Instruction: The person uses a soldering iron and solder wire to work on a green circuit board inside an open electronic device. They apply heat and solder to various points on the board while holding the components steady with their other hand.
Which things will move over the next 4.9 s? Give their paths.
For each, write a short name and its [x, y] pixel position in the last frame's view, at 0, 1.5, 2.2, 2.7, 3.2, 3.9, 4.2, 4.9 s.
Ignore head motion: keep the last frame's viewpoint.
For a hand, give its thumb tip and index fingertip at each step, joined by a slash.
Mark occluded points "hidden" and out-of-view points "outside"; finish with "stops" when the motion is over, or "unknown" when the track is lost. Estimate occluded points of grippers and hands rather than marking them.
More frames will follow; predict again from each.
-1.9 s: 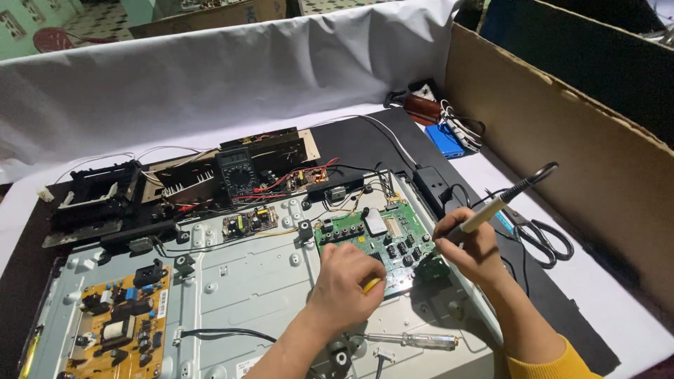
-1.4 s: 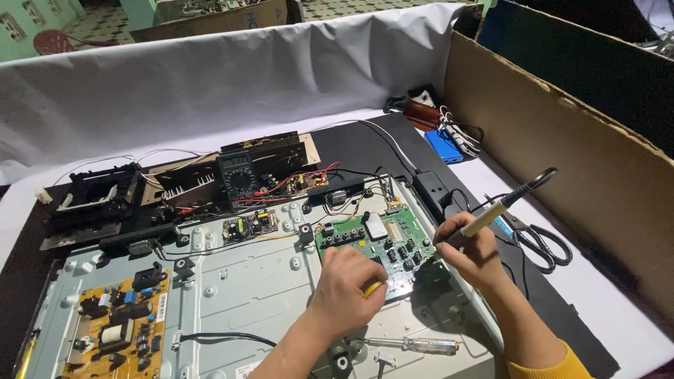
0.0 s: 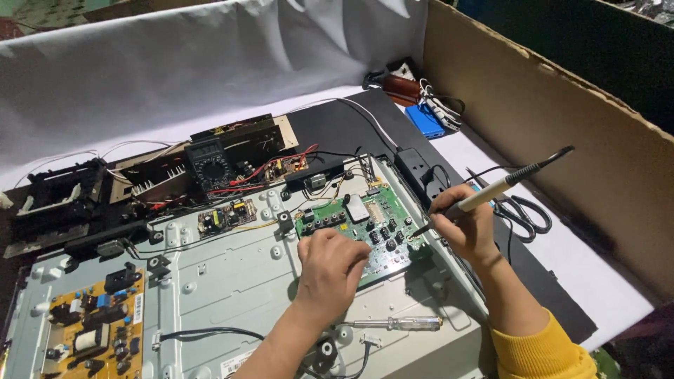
soldering iron with cream handle: [483, 197] [476, 205] [468, 207] [468, 210] stops
left hand: [363, 259]/[368, 259] [364, 267]/[370, 271] [366, 267]/[372, 271] [362, 271]/[367, 272] [365, 272]/[369, 273] [367, 274]/[371, 275] stops
right hand: [434, 217]/[439, 209] [433, 231]/[438, 222] [426, 235]/[430, 227] [427, 240]/[429, 231] stops

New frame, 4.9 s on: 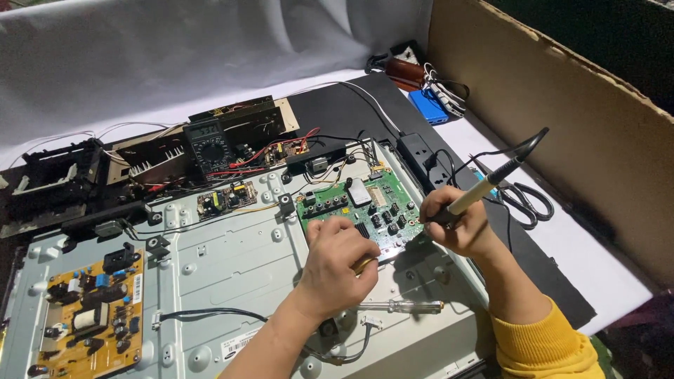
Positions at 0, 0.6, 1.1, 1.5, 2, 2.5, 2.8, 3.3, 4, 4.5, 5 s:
small yellow solder wire holder: [362, 265] [363, 266] [357, 261] [360, 263] [356, 260] [355, 258] [357, 258] [350, 254] [352, 256] [344, 253] [344, 254]
left hand: [369, 258]/[374, 259] [370, 258]/[374, 259] [366, 258]/[372, 257] [368, 258]/[374, 258] [364, 258]/[370, 257] [361, 254]/[365, 257] [363, 253]/[367, 256] [355, 249]/[361, 253] [358, 249]/[364, 254] [350, 252]/[360, 253] [350, 254]/[359, 254]
right hand: [427, 225]/[432, 217] [426, 226]/[431, 218] [421, 225]/[427, 220] [419, 224]/[426, 219] [419, 222]/[426, 217] [426, 227]/[428, 217] [424, 228]/[427, 217] [421, 227]/[425, 218] [420, 227]/[422, 217] [413, 228]/[421, 221] [409, 231]/[415, 222]

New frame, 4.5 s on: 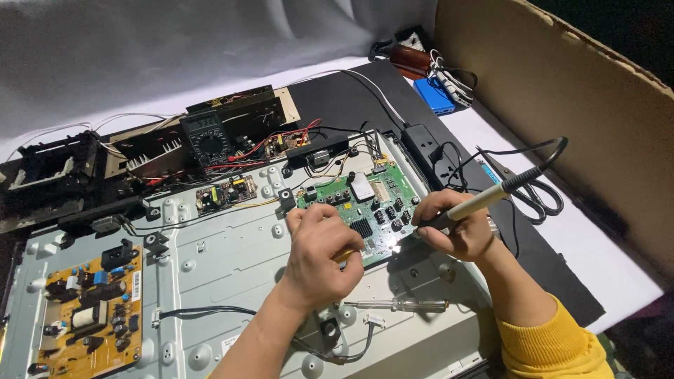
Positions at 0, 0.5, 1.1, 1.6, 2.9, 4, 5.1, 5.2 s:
soldering iron with cream handle: [475, 203] [471, 203] [474, 202] [467, 204] [488, 188] [504, 168] [489, 173] [488, 174]
small yellow solder wire holder: [344, 255] [345, 256] [335, 250] [340, 253] [314, 224] hidden hidden hidden
left hand: [351, 253]/[360, 254] [351, 255]/[360, 255] [342, 251]/[352, 251] [345, 253]/[355, 253] [322, 214]/[329, 213] [346, 218]/[347, 219] [393, 215]/[393, 209] [393, 214]/[394, 207]
right hand: [417, 227]/[425, 220] [413, 230]/[419, 221] [412, 226]/[418, 213] [410, 227]/[412, 212] [425, 185]/[430, 173] [447, 175]/[456, 166] [442, 184]/[440, 176] [442, 185]/[440, 177]

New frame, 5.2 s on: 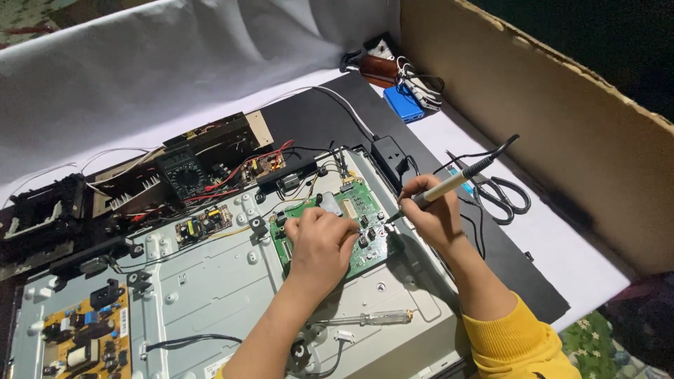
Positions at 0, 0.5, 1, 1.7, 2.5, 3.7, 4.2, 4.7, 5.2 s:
soldering iron with cream handle: [444, 187] [446, 189] [445, 192] [445, 192] [443, 195] [440, 197] stops
left hand: [356, 236]/[356, 229] [355, 237]/[357, 231] [352, 238]/[352, 234] [355, 237]/[355, 233] [356, 238]/[357, 234] [351, 241]/[356, 242] [351, 240]/[357, 248] [360, 242]/[362, 241] [356, 240]/[360, 240]
right hand: [403, 201]/[400, 194] [402, 203]/[400, 196] [401, 204]/[400, 196] [401, 204]/[400, 198] [400, 202]/[398, 196] [393, 205]/[394, 201] stops

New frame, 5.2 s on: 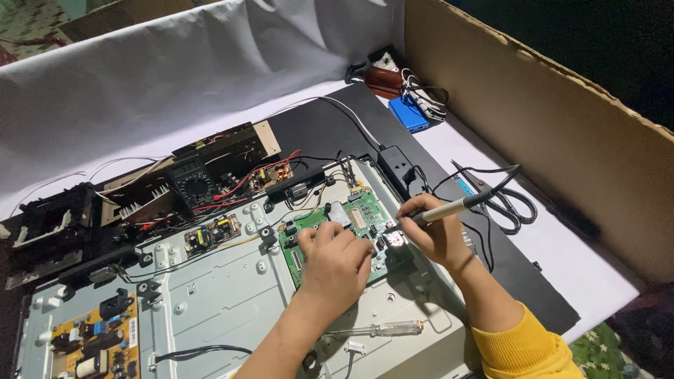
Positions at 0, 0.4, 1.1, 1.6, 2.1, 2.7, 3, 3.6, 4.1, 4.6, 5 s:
soldering iron with cream handle: [443, 210] [443, 210] [462, 203] [445, 223] [436, 237] [446, 233] [436, 237] [438, 238] [438, 225] [439, 211] [441, 202]
left hand: [365, 252]/[369, 252] [363, 249]/[366, 251] [341, 272]/[344, 270] [351, 253]/[352, 251] [349, 250]/[351, 246] [342, 250]/[346, 245] [349, 252]/[351, 248] [343, 251]/[345, 246] stops
right hand: [400, 220]/[400, 215] [400, 220]/[401, 216] [405, 219]/[406, 211] [399, 231]/[395, 226] [393, 241]/[390, 235] [396, 235]/[392, 231] [391, 239]/[387, 234] [392, 239]/[386, 237] [387, 233]/[386, 230] [390, 228]/[392, 203] [392, 223]/[395, 198]

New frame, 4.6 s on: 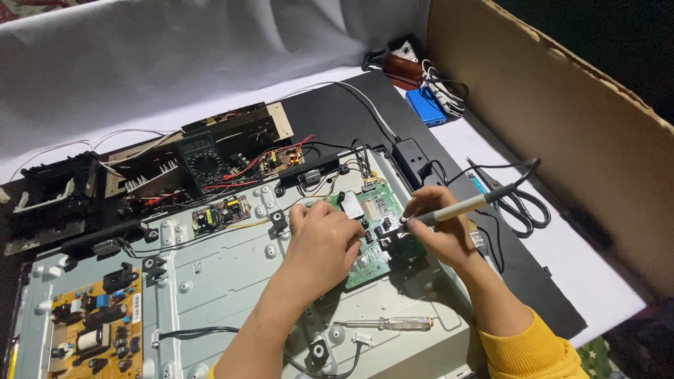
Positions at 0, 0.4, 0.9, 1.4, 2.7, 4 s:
soldering iron with cream handle: [459, 208] [461, 200] [459, 210] [451, 209] [446, 226] [449, 227]
left hand: [356, 243]/[359, 239] [356, 242]/[359, 238] [339, 234]/[343, 229] [337, 231]/[341, 229] [331, 231]/[335, 234] [313, 231]/[319, 233]
right hand: [406, 222]/[411, 197] [408, 217]/[413, 191] [404, 217]/[411, 194] [395, 219]/[401, 197] [394, 232]/[395, 215] [392, 233]/[393, 215]

